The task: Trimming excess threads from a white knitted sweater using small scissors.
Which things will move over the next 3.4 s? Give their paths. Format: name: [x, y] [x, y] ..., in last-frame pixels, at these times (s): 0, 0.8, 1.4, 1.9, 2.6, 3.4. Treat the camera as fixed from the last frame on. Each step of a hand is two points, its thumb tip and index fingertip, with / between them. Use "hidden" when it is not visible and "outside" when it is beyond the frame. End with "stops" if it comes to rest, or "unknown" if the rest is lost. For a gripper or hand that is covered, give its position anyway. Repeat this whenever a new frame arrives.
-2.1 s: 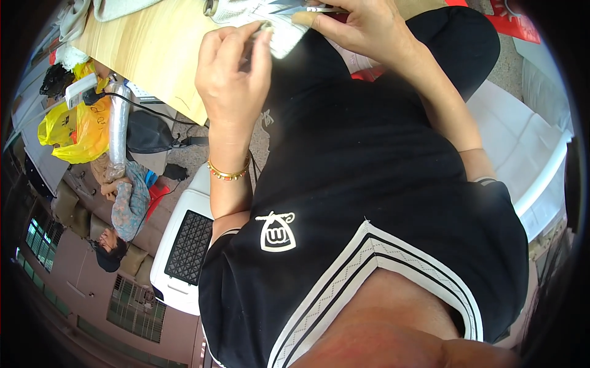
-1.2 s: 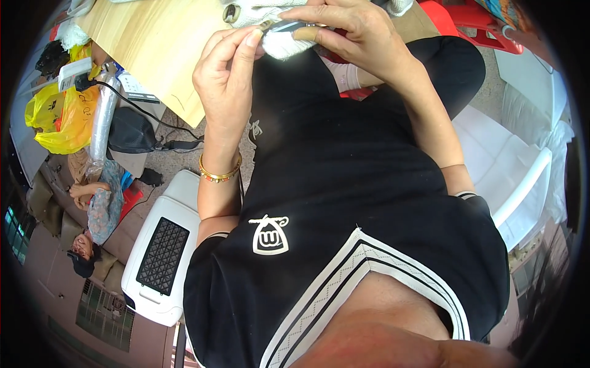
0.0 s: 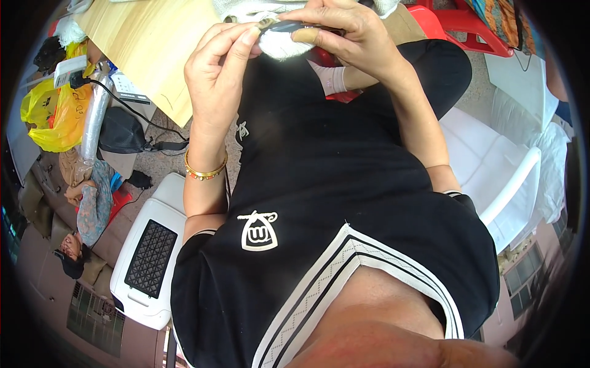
small thread scissors: [290, 26] [300, 16] [300, 21] [332, 9] [537, 63] hidden
white knitted sweater: [278, 28] [282, 17] [283, 19] outside outside [473, 30]
left hand: [252, 34]/[260, 27] [258, 24]/[267, 19] [265, 24]/[271, 23] [276, 8]/[277, 10] outside outside
right hand: [296, 40]/[283, 17] [305, 26]/[297, 2] [304, 29]/[299, 8] [323, 30]/outside [528, 51]/[519, 28] unknown

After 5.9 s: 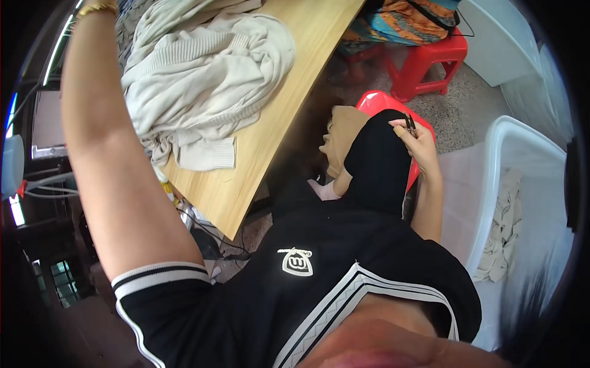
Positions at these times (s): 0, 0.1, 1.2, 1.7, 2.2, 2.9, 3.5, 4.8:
small thread scissors: [410, 125] [406, 123] [335, 121] [352, 123] [358, 114] [330, 130] [280, 175] hidden
white knitted sweater: hidden [179, 23] [211, 126] [213, 105] [204, 111] [240, 182] [242, 195] [236, 179]
left hand: outside [169, 25]/[172, 10] [290, 149]/[284, 140] [166, 108]/[168, 105] [154, 114]/[152, 110] [285, 214]/[290, 203] [235, 204]/[242, 202] [202, 195]/[198, 193]
right hand: [391, 128]/[387, 125] [391, 129]/[386, 125] [320, 132]/[314, 128] [339, 132]/[334, 129] [344, 124]/[340, 121] [317, 144]/[311, 137] [276, 188]/[261, 173] [288, 117]/[289, 113]

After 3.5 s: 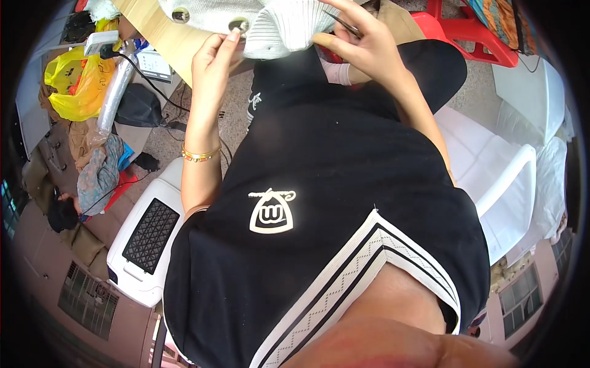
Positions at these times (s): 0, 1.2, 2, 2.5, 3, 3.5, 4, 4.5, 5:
small thread scissors: [344, 24] hidden [356, 18] [343, 14] outside outside outside outside outside
white knitted sweater: [263, 22] outside outside outside outside outside [232, 2] [242, 0] outside
left hand: [236, 33]/[242, 36] [191, 5]/[183, 3] [286, 7]/outside outside [280, 2]/outside [284, 3]/outside outside [276, 5]/outside [291, 3]/outside
right hand: [324, 36]/[317, 7] outside [337, 18]/[336, 3] [320, 13]/outside [296, 1]/outside [303, 2]/outside [298, 5]/[300, 0] outside [303, 3]/outside

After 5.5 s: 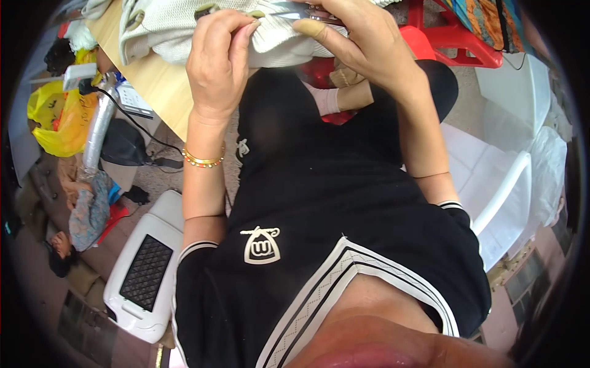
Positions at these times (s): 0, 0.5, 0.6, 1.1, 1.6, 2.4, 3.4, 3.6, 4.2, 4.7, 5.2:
small thread scissors: [304, 13] [274, 16] [271, 16] [272, 19] [276, 18] [236, 22] [248, 3] [244, 8] [230, 12] [227, 13] [225, 17]
white knitted sweater: [240, 28] [229, 18] [228, 18] [222, 22] [227, 28] [219, 31] [222, 28] [217, 29] [222, 28] [225, 29] [227, 31]
left hand: [251, 25]/[248, 19] [240, 24]/[234, 21] [240, 23]/[234, 19] [230, 32]/[229, 24] [218, 32]/[206, 16] [207, 35]/[201, 26] [208, 32]/[199, 15] [197, 30]/[195, 17] [200, 28]/[199, 19] stops
right hand: [302, 23]/outside [292, 23]/[292, 7] [291, 21]/[292, 9] [294, 23]/[292, 11] [287, 30]/[284, 2] [250, 31]/[239, 4] [255, 16]/outside [250, 18]/outside [240, 23]/outside [239, 24]/[231, 0] [233, 22]/[227, 3]

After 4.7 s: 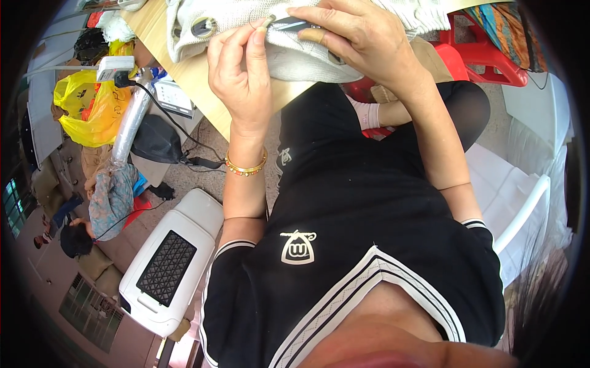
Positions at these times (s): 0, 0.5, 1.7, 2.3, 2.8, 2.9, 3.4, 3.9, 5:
small thread scissors: [293, 23] [290, 26] [296, 10] [262, 2] [250, 3] [249, 3] [244, 6] [247, 9] [242, 14]
white knitted sweater: [286, 39] [287, 41] [278, 32] [295, 19] [280, 15] [281, 14] [282, 16] [281, 21] hidden
left hand: [262, 32]/[262, 21] [260, 32]/[261, 24] [219, 32]/[212, 21] [222, 29]/[219, 13] [212, 28]/[213, 15] stops
right hand: [304, 36]/[299, 11] [296, 33]/[293, 13] [307, 20]/outside [276, 14]/outside [264, 14]/outside [265, 12]/outside [260, 13]/outside [265, 18]/outside [259, 21]/[242, 4]

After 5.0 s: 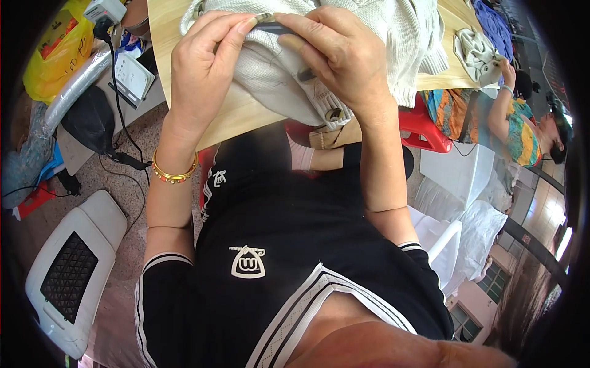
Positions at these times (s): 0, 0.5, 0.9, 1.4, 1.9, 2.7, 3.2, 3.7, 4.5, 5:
small thread scissors: [277, 29] [377, 57] [382, 84] [345, 82] [388, 89] [377, 91] [367, 93] [354, 86] [346, 81] [340, 85]
white knitted sweater: hidden [315, 60] [318, 76] [296, 67] [329, 82] [332, 91] [327, 86] [322, 88] [316, 87] [313, 87]
right hand: [285, 42]/[285, 21] [372, 74]/[383, 48] [366, 89]/[388, 52] [336, 95]/[352, 66] [378, 89]/[389, 70] [376, 96]/[392, 77] [362, 105]/[379, 82] [354, 97]/[361, 77] [346, 91]/[358, 72] [339, 93]/[349, 77]

